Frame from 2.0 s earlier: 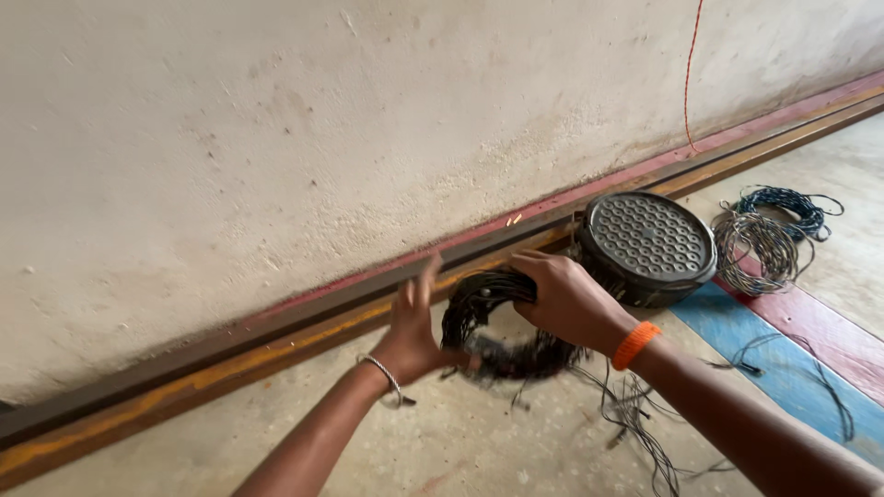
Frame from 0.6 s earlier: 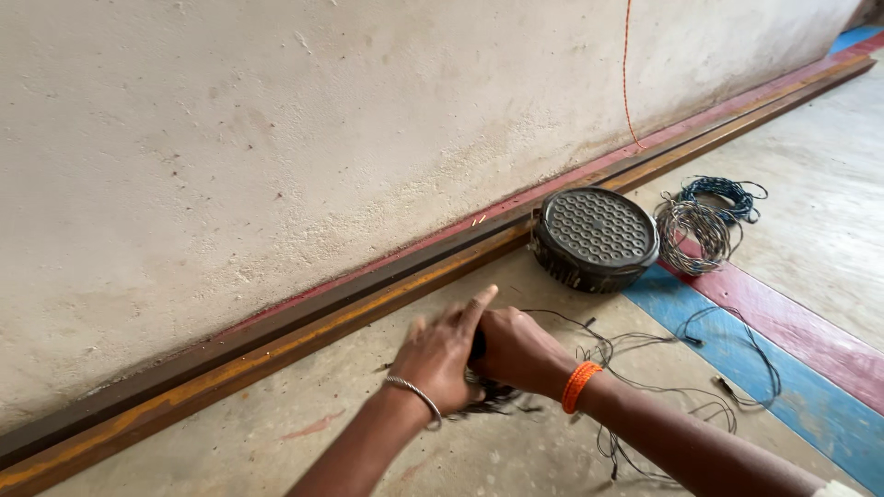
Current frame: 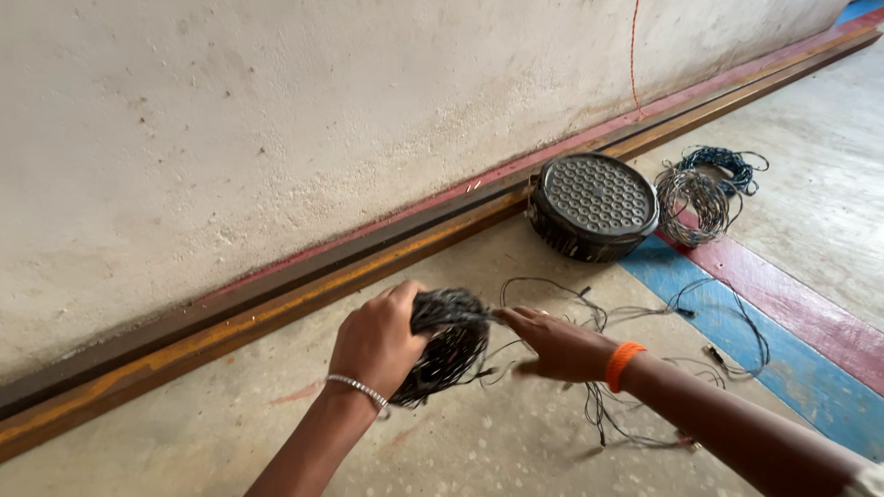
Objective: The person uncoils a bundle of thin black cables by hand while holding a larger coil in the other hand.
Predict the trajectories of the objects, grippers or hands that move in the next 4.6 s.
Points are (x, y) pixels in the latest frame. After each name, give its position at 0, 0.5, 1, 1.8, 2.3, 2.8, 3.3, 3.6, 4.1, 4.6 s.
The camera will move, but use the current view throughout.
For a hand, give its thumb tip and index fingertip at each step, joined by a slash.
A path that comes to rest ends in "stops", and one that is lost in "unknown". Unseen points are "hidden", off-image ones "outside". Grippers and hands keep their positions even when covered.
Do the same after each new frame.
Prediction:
large black cable coil: (439, 344) (439, 363) (468, 338) (397, 277) (436, 277) (470, 191) (436, 165) (400, 201) (388, 233) (410, 254)
loose thin black cables: (615, 387) (623, 363) (616, 383) (606, 354) (597, 339) stops
left hand: (428, 326)/(417, 302) (431, 347)/(415, 320) (440, 297)/(431, 314) (336, 255)/(347, 263) (380, 251)/(388, 261) (428, 153)/(430, 180) (411, 113)/(391, 139) (380, 149)/(365, 172) (370, 183)/(370, 196) (424, 179)/(402, 194)
right hand: (510, 373)/(487, 317) (558, 260)/(567, 277) (543, 322)/(552, 340) (612, 300)/(605, 297) (619, 385)/(579, 296) (550, 289)/(545, 291) (544, 330)/(524, 324) (484, 339)/(484, 332) (494, 344)/(483, 326) (555, 336)/(563, 271)

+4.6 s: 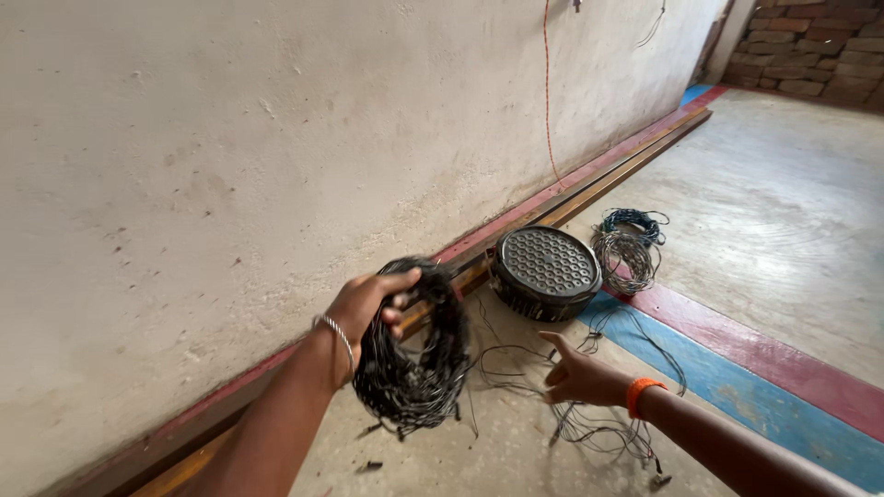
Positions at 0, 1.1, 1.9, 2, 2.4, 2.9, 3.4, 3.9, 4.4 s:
large black cable coil: (413, 347) (428, 385) (370, 399) (369, 401) (362, 404) (371, 390) (439, 354) (347, 280) (407, 294)
left hand: (415, 273)/(397, 290) (470, 308)/(435, 325) (427, 335)/(388, 347) (424, 339)/(387, 353) (408, 342)/(380, 355) (414, 324)/(386, 339) (444, 265)/(426, 301) (315, 219)/(306, 252) (434, 274)/(384, 264)
right hand: (549, 396)/(541, 331) (535, 383)/(521, 317) (533, 448)/(511, 418) (532, 453)/(512, 424) (593, 377)/(590, 388) (613, 393)/(600, 334) (527, 342)/(528, 361) (494, 406)/(496, 407) (465, 395)/(430, 372)

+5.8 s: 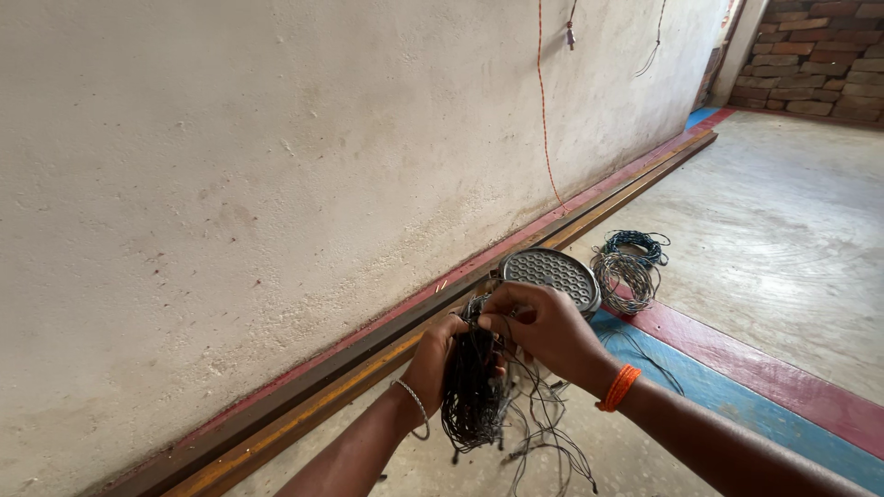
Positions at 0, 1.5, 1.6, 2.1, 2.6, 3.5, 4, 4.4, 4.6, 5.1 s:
large black cable coil: (474, 376) (440, 401) (435, 397) (430, 404) (428, 384) (414, 377) (417, 356) (408, 338) (371, 395) (342, 405)
loose thin black cables: (546, 421) (539, 430) (541, 433) (548, 435) (549, 428) (544, 414) (522, 416) (538, 424) (557, 406) (594, 417)
left hand: (464, 320)/(500, 338) (471, 341)/(465, 363) (471, 340)/(459, 349) (483, 356)/(462, 353) (478, 335)/(463, 329) (441, 306)/(439, 332) (425, 285)/(425, 308) (408, 272)/(408, 295) (397, 323)/(394, 345) (380, 345)/(362, 353)
right hand: (483, 324)/(484, 318) (529, 293)/(514, 308) (520, 313)/(515, 321) (515, 334)/(511, 320) (525, 336)/(527, 324) (602, 291)/(603, 305) (575, 323)/(557, 329) (506, 361)/(505, 378) (551, 348)/(558, 359) (625, 332)/(626, 341)

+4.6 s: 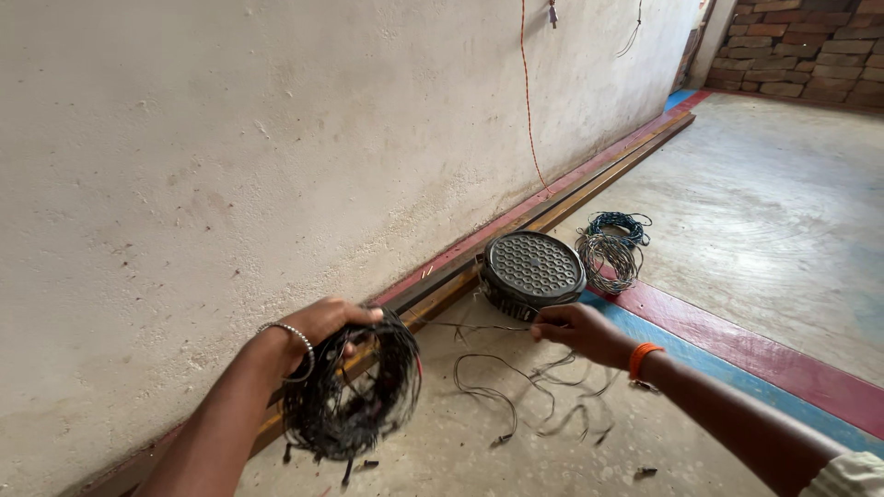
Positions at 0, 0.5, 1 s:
large black cable coil: (352, 385) (323, 396) (294, 361)
loose thin black cables: (541, 387) (578, 395) (603, 386)
left hand: (376, 312)/(374, 333) (360, 334)/(342, 343) (315, 299)/(310, 326)
right hand: (534, 329)/(542, 340) (608, 311)/(608, 319) (682, 295)/(697, 311)

